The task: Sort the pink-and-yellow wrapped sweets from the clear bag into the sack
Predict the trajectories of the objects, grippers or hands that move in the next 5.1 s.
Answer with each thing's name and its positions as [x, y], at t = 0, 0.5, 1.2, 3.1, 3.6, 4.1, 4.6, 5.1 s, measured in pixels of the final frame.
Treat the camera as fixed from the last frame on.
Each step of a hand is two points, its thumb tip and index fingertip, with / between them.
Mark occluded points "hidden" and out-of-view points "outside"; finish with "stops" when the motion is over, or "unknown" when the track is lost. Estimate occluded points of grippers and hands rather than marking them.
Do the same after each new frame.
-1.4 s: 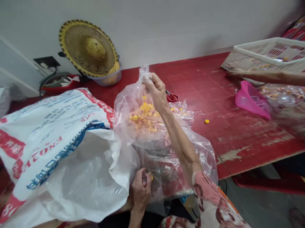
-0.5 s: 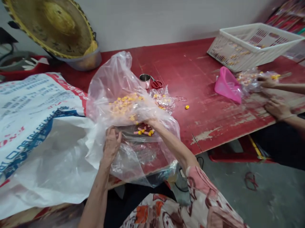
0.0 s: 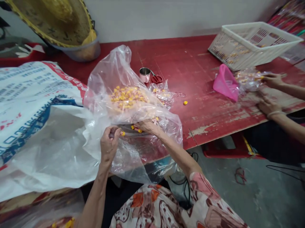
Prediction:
small bunch of pink-and-yellow sweets: [121, 133] [126, 146] [125, 150] [59, 224] hidden hidden hidden hidden
left hand: [119, 129]/[117, 130] [123, 141]/[124, 139] [123, 146]/[123, 148] [45, 223]/[52, 222] [53, 175]/[56, 170] [78, 158]/[76, 156] [103, 153]/[101, 151] [126, 153]/[131, 151]

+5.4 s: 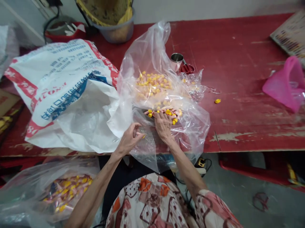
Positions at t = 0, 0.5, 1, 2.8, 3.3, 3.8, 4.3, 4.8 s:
pink-and-yellow sweet: hidden [153, 125] [145, 128] [138, 126] [140, 128] [141, 129] [141, 128] [143, 129]
left hand: [143, 131]/[141, 125] [143, 135]/[146, 133] [139, 139]/[143, 137] unknown
right hand: [156, 115]/[153, 113] [151, 125]/[149, 119] [146, 130]/[142, 127] [141, 129]/[137, 124] [142, 130]/[137, 127] [142, 131]/[138, 129] [142, 128]/[139, 128] [143, 128]/[143, 125]

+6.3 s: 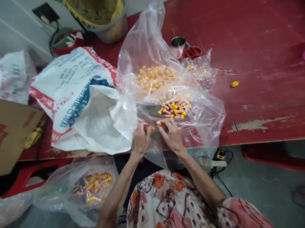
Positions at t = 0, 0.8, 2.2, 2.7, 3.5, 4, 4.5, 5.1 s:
pink-and-yellow sweet: hidden hidden hidden hidden [156, 131] [155, 130] [151, 132] [148, 135]
left hand: [150, 126]/[149, 126] [153, 133]/[152, 131] unknown

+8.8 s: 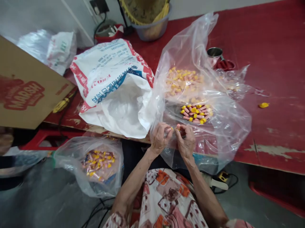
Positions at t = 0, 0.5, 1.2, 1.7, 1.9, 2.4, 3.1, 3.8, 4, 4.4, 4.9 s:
small bunch of pink-and-yellow sweets: [168, 130] hidden hidden hidden hidden [162, 137] [138, 143] [113, 148] [99, 161] hidden hidden
left hand: [171, 129]/[170, 128] [170, 131]/[171, 132] [163, 126]/[162, 126] [168, 130]/[170, 129] [167, 130]/[168, 129] [161, 126]/[161, 124] [165, 128]/[165, 128] [113, 147]/[111, 147] [100, 152]/[100, 151] [135, 123]/[137, 119] [136, 100]/[136, 98]
right hand: [177, 128]/[177, 128] [174, 131]/[173, 128] [170, 130]/[168, 128] [171, 131]/[169, 128] [170, 130]/[169, 127] [170, 129]/[168, 127] [171, 130]/[169, 128] [168, 132]/[167, 130] [168, 132]/[168, 130] [166, 131]/[165, 129] [165, 129]/[163, 128]

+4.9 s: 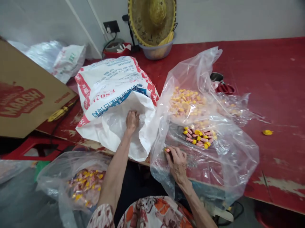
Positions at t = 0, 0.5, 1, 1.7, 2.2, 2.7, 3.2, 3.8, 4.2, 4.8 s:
pink-and-yellow sweet: [167, 150] [167, 147] hidden hidden hidden hidden hidden hidden [140, 146] [159, 150]
left hand: [138, 114]/[138, 113] [133, 129]/[128, 119] [168, 147]/[170, 148] [171, 147]/[173, 147] [168, 150]/[171, 149] [169, 155]/[173, 155] [156, 149]/[158, 149] [137, 126]/[136, 125] [141, 134]/[136, 130] [169, 147]/[168, 148]
right hand: [168, 151]/[165, 148] [168, 148]/[165, 146] [173, 151]/[171, 141] [187, 131]/[184, 130] [174, 145]/[171, 145] [172, 145]/[169, 145] [173, 145]/[170, 146] [173, 147]/[169, 147] [171, 145]/[168, 146] [182, 150]/[177, 147]

